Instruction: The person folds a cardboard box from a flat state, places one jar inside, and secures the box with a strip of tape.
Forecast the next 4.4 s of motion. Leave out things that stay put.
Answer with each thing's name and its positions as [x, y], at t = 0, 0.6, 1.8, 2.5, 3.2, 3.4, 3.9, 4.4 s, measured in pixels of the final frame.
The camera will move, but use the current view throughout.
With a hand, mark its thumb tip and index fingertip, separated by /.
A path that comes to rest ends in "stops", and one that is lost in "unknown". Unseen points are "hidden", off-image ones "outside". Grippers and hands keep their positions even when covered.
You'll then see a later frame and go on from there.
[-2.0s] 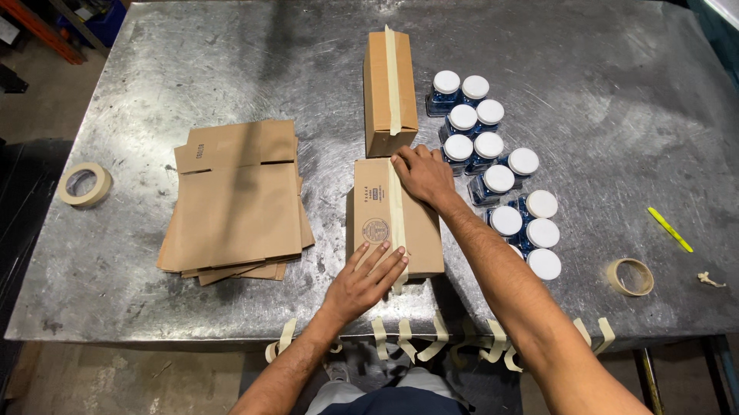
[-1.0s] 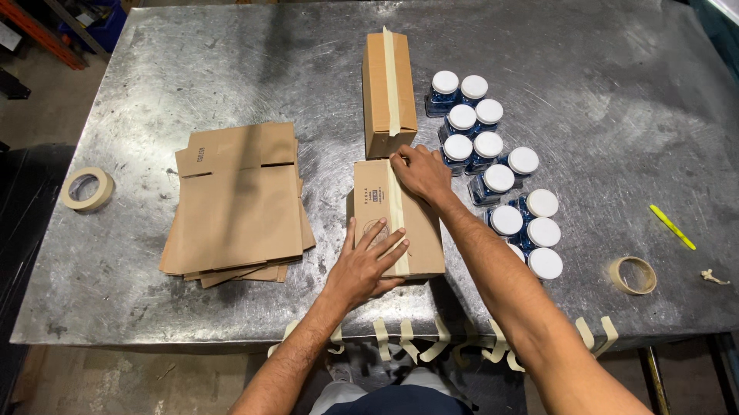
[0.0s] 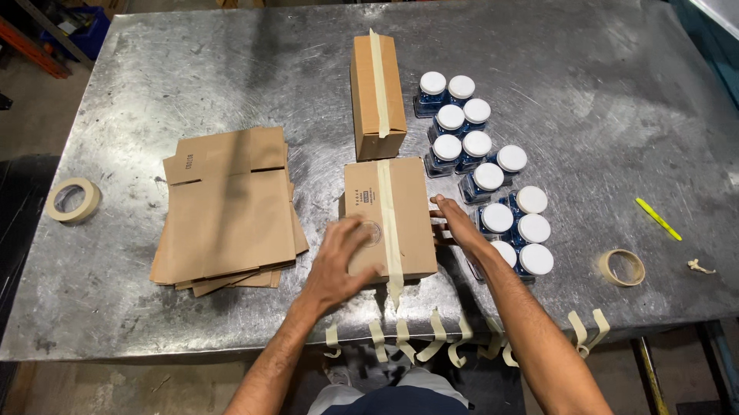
small cardboard box: [389, 220] [388, 219] [385, 231] [377, 239] [379, 245] [380, 240] stops
left hand: [373, 258]/[367, 222] [343, 219]/[334, 213] [334, 230]/[335, 220] [327, 256]/[320, 247] [366, 324]/[335, 258] [367, 313]/[335, 258] [366, 306]/[340, 258] [368, 306]/[340, 264]
right hand: [439, 193]/[434, 199] [426, 194]/[426, 201] [429, 233]/[432, 210] [437, 248]/[431, 225] [412, 217]/[407, 179] [408, 211]/[403, 171] [404, 191]/[398, 182] [406, 189]/[399, 182]

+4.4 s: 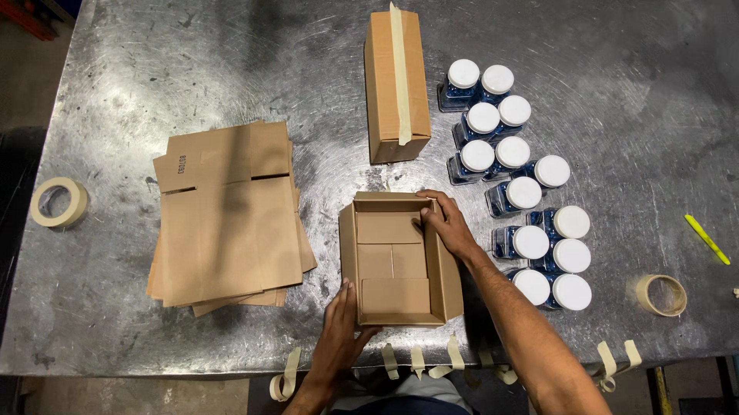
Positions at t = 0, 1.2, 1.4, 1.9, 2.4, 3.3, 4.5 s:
blue jar with white lid: [472, 161] [473, 161] [472, 160] [469, 152] [451, 116] [392, 266] [389, 261]
left hand: [381, 332]/[352, 287] [467, 172]/[469, 140] [469, 176]/[472, 137] [463, 167]/[480, 133] [443, 130]/[459, 83] [383, 280]/[398, 245] [347, 224]/[347, 175]
right hand: [427, 205]/[419, 195] [441, 216]/[437, 198] [437, 214]/[432, 205] [443, 218]/[437, 213] [444, 219]/[438, 213] [443, 221]/[438, 216] [472, 296]/[458, 285]

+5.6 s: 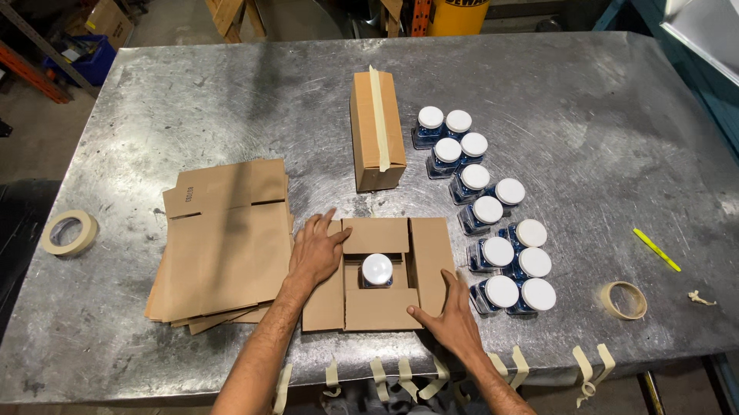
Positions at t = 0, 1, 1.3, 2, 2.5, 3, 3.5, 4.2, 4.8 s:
left hand: [339, 244]/[351, 232] [368, 254]/[354, 237] [361, 257]/[359, 226] [366, 275]/[340, 256] [384, 298]/[338, 275] [384, 299]/[339, 265] [386, 299]/[338, 268] [386, 304]/[341, 251] [384, 305]/[335, 250]
right hand: [411, 309]/[443, 272] [388, 308]/[403, 268] [400, 307]/[392, 285] [393, 303]/[413, 265] [393, 303]/[413, 269] [400, 292]/[416, 273] [410, 304]/[421, 275] [455, 376]/[450, 388] [420, 397]/[423, 396]

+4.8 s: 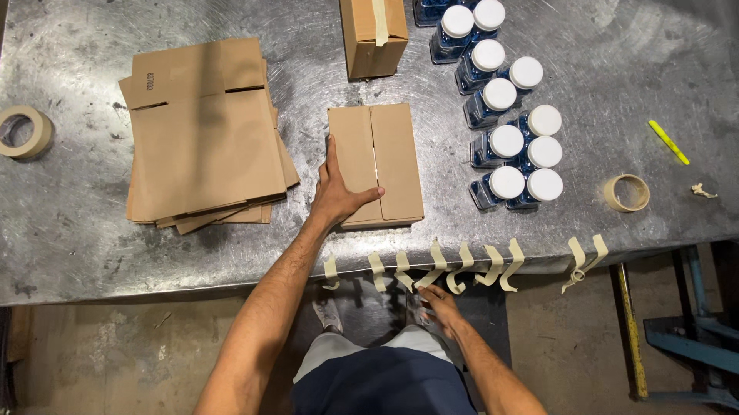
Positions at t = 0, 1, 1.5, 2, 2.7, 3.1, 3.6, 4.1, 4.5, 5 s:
strip of masking tape: [435, 267] [457, 286] [479, 252] [475, 254] [454, 231] [405, 251] [389, 186] [381, 168] stops
right hand: [416, 286]/[419, 287] [491, 320]/[484, 308] [532, 256]/[530, 250] [523, 258]/[521, 252] [489, 212]/[481, 203] [420, 209]/[412, 197] [387, 141]/[382, 134] [373, 115]/[372, 107] [372, 106]/[372, 101] [376, 111]/[371, 106]

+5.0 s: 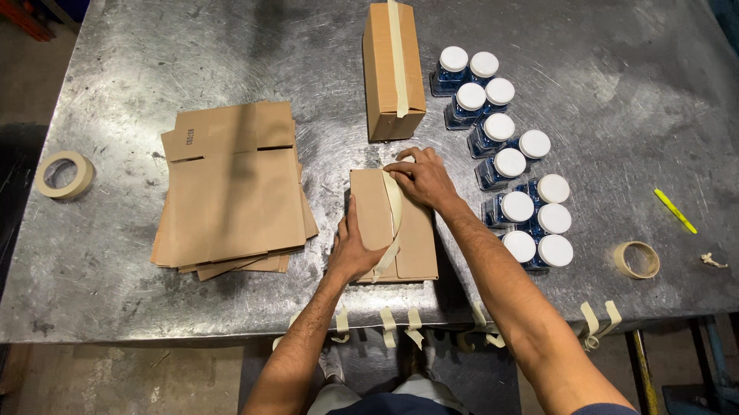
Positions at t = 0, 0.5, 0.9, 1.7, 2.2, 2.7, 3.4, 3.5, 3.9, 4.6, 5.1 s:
left hand: [397, 249]/[351, 198] [394, 256]/[397, 244] [407, 287]/[415, 262] [407, 289]/[409, 273] [397, 283]/[400, 281] [402, 282]/[402, 270] [400, 286]/[407, 270] [404, 287]/[407, 270] [402, 281]/[404, 272] [391, 281]/[400, 282] [354, 253]/[351, 235]
right hand: [393, 174]/[388, 169] [392, 177]/[386, 170] [393, 175]/[385, 167] [391, 176]/[383, 168] [391, 176]/[384, 168] [387, 172]/[385, 164] [382, 188]/[386, 168] [383, 181]/[388, 170] [384, 224]/[408, 179] [395, 276]/[418, 214] [392, 273]/[427, 211]

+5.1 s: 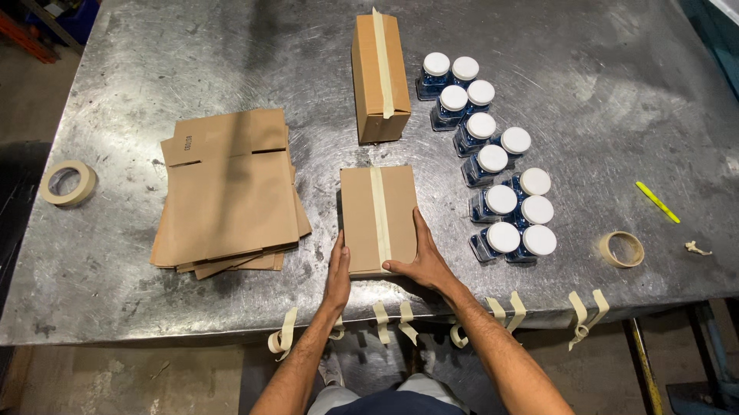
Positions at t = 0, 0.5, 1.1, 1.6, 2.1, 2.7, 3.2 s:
small cardboard box: [380, 221] [380, 221] [338, 179] [318, 149] [321, 101] [327, 69] [331, 68]
strip of masking tape: [380, 218] [379, 219] [338, 176] [317, 145] [321, 94] [325, 62] [328, 60]
left hand: [345, 249]/[342, 233] [344, 248]/[342, 231] [322, 212]/[309, 214] [308, 183]/[292, 187] [298, 126]/[285, 125] [304, 97]/[295, 94] [311, 98]/[294, 95]
right hand: [381, 266]/[414, 207] [394, 264]/[424, 211] [371, 191]/[376, 183] [356, 169]/[363, 166] [350, 137]/[356, 126] [338, 110]/[365, 98] [374, 103]/[384, 88]

